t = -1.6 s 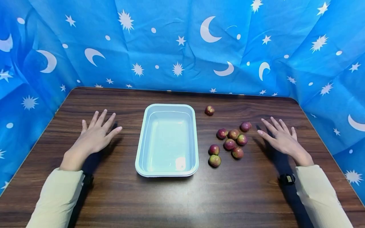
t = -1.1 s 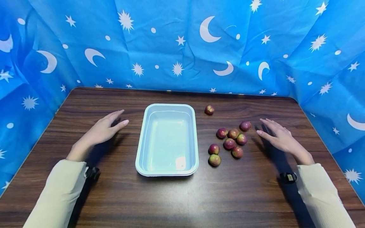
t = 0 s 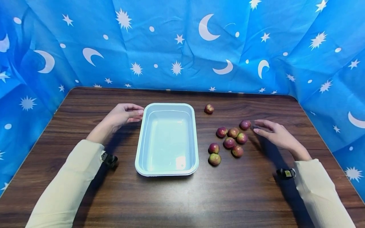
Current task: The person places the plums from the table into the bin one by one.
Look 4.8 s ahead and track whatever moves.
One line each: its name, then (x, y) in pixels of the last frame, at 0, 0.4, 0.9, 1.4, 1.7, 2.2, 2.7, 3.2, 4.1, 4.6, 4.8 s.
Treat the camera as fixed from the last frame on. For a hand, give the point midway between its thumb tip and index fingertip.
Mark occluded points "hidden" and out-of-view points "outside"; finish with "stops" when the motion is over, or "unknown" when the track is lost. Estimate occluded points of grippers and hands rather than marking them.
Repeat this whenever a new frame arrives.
purple-red plum: (245, 125) (245, 125) (245, 125) (245, 125) (244, 125) (244, 125) (244, 125) (246, 123) (248, 109) (239, 101) (234, 100)
right hand: (254, 126) (254, 121) (253, 116) (247, 118) (247, 120) (247, 120) (247, 120) (249, 118) (249, 105) (239, 97) (235, 95)

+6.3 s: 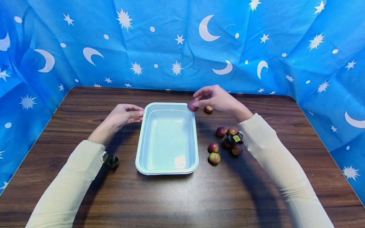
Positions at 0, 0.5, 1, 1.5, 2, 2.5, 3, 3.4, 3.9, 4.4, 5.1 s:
purple-red plum: (193, 106) (187, 113) (182, 127) stops
right hand: (191, 101) (186, 108) (190, 105) (199, 104) (216, 101) (232, 108) (243, 117) (243, 125) (242, 130) stops

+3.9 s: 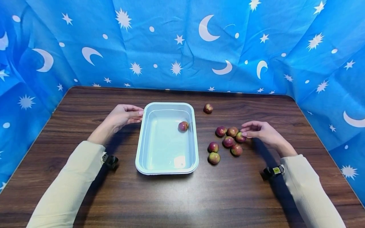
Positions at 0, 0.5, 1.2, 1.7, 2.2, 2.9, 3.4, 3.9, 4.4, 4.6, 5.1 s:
green and red plum: (241, 137) (241, 137) (241, 137) (241, 137) (243, 136) (244, 131) (240, 124) (233, 117) (226, 113) (222, 111) (213, 107)
right hand: (241, 130) (241, 132) (242, 133) (242, 133) (244, 131) (244, 126) (240, 120) (233, 112) (226, 108) (222, 107) (213, 102)

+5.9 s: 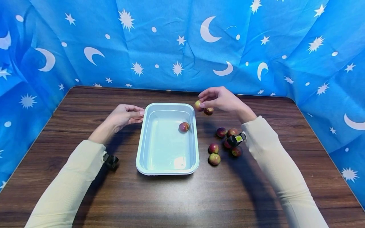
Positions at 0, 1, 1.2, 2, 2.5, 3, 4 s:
green and red plum: (200, 106) (187, 113) (160, 153) stops
right hand: (197, 101) (186, 107) (187, 107) (193, 105) (201, 103) (211, 102) (231, 108)

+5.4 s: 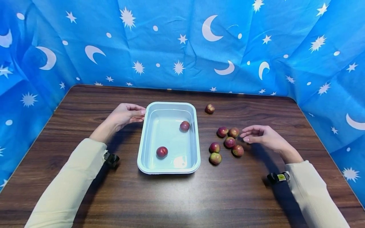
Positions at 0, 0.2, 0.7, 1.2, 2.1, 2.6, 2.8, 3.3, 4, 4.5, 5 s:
orange-red plum: (238, 151) (238, 151) (238, 151) (238, 151) (238, 151) (238, 151) (238, 151) (240, 151) (243, 147) (245, 136) (243, 124)
right hand: (242, 135) (242, 139) (239, 144) (239, 146) (238, 147) unknown

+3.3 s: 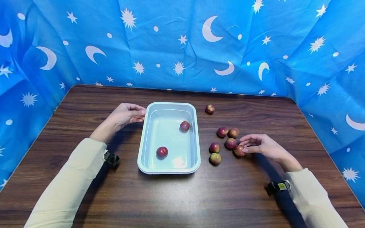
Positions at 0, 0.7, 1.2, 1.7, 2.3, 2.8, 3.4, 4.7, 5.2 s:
orange-red plum: (240, 151) (243, 147) (245, 136) (243, 124) (233, 112) (226, 108) (217, 103) (188, 108) (186, 110)
right hand: (240, 145) (244, 141) (246, 131) (244, 118) (234, 107) (226, 103) (217, 97) (187, 102) (185, 105)

